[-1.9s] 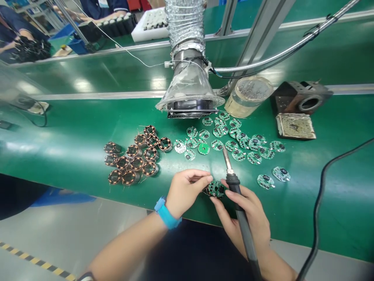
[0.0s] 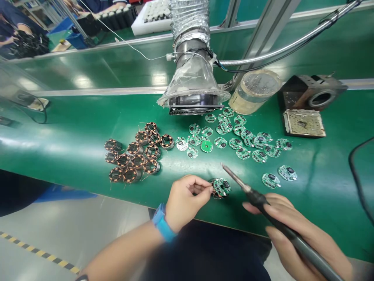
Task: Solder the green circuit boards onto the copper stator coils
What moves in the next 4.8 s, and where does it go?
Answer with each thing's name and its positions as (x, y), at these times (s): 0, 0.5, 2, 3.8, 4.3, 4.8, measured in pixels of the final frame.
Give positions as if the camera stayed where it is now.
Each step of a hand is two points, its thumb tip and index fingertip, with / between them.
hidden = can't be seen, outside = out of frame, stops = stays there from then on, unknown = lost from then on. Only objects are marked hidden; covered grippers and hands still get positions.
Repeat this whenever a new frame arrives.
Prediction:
soldering iron: (266, 208) (258, 205) (304, 202) hidden hidden (262, 230)
round green circuit board: (221, 187) (229, 189) (209, 162) stops
copper stator coil: (216, 190) (220, 186) (207, 166) stops
round green circuit board: (271, 180) (271, 180) (268, 184) (216, 194) stops
copper stator coil: (151, 166) (151, 166) (151, 166) (209, 194) stops
left hand: (213, 188)/(212, 188) (218, 197)/(219, 185) (197, 206)/(197, 196) (208, 193)/(206, 197) stops
right hand: (263, 223)/(257, 211) (232, 201)/(240, 201) (267, 191)/(276, 189) unknown

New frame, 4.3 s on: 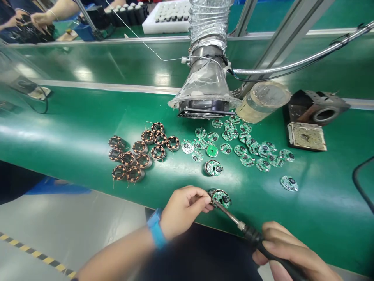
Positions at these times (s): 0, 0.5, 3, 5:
left hand: (211, 198)/(213, 202) (211, 199)/(211, 202) (214, 200)/(214, 204) (215, 198)/(221, 193)

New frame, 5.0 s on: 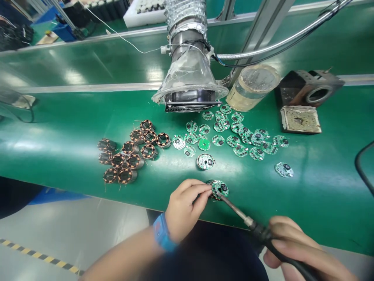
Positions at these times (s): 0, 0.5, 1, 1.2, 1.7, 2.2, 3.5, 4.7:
soldering iron: hidden (251, 213) (249, 212) (237, 210) (287, 177) (277, 180) (271, 212) (264, 219)
round green circuit board: (220, 189) (225, 191) (224, 192) (217, 189) (210, 172) stops
copper stator coil: (214, 190) (216, 189) (218, 190) (213, 189) (207, 175) stops
round green circuit board: (257, 154) (257, 154) (257, 154) (257, 154) (257, 154) (252, 170) (234, 194) (215, 194)
copper stator coil: (163, 140) (163, 140) (163, 140) (163, 140) (163, 140) (202, 199) (218, 196) (208, 195)
left hand: (207, 192)/(214, 187) (211, 199)/(211, 183) (215, 195)/(216, 192) (210, 196)/(207, 190) (163, 148)/(163, 145) (198, 208)/(200, 201) (211, 199)/(218, 198) (202, 191)/(204, 198)

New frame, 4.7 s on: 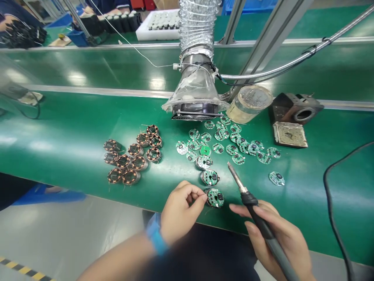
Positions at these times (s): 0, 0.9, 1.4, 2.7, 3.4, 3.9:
soldering iron: (259, 220) (250, 232) hidden (249, 218) hidden hidden
left hand: (203, 195)/(205, 201) (203, 193)/(203, 198) (204, 192)/(204, 198) (202, 199)/(205, 192) (205, 197)/(207, 200) (204, 198)/(207, 201)
right hand: (248, 221)/(246, 210) (257, 241)/(251, 236) unknown

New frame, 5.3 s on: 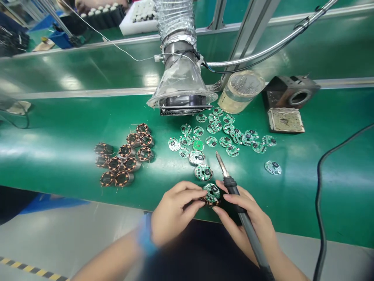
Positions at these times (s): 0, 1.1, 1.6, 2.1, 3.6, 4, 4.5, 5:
soldering iron: (241, 211) (258, 236) (252, 232) hidden (260, 180) (255, 165) (265, 191) (237, 209)
round green circuit board: (212, 193) (214, 193) (214, 193) (214, 194) (208, 170) stops
copper stator coil: (210, 200) (212, 199) (212, 200) (213, 200) (205, 172) stops
round green circuit board: (233, 151) (233, 151) (233, 151) (233, 151) (233, 151) (239, 157) (240, 174) (208, 193)
copper stator coil: (145, 154) (145, 154) (145, 154) (145, 154) (145, 159) (209, 200) (210, 196) (203, 193)
left hand: (202, 201)/(210, 197) (202, 200)/(206, 202) (202, 198)/(207, 201) (201, 198)/(207, 200) (147, 166)/(147, 163) (201, 208)/(209, 203) (196, 197)/(199, 192) (200, 199)/(200, 201)
right hand: (222, 208)/(224, 198) (268, 247)/(264, 240) (260, 240)/(256, 237) unknown

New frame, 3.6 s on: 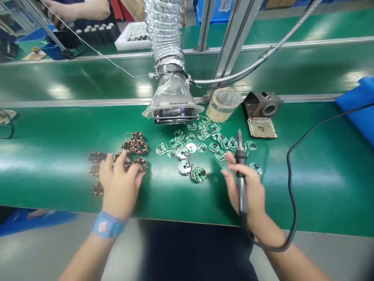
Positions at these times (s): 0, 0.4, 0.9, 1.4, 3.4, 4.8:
soldering iron: (241, 180) (238, 167) (247, 189) (224, 207) (240, 209) (233, 222)
round green circuit board: (221, 155) (225, 161) (226, 176) (199, 195) (201, 193) (201, 192)
copper stator coil: (139, 166) (200, 202) (201, 198) (194, 195) (195, 193) (194, 191)
left hand: (142, 173)/(142, 170) (194, 210)/(200, 205) (188, 199)/(191, 194) (192, 201)/(193, 203) (192, 193)/(191, 197) (193, 199)/(193, 202)
right hand: (217, 173)/(223, 168) (222, 169)/(223, 162) (231, 183)/(233, 180) (206, 205)/(209, 202) (234, 218)/(234, 208) (241, 235)/(234, 230)

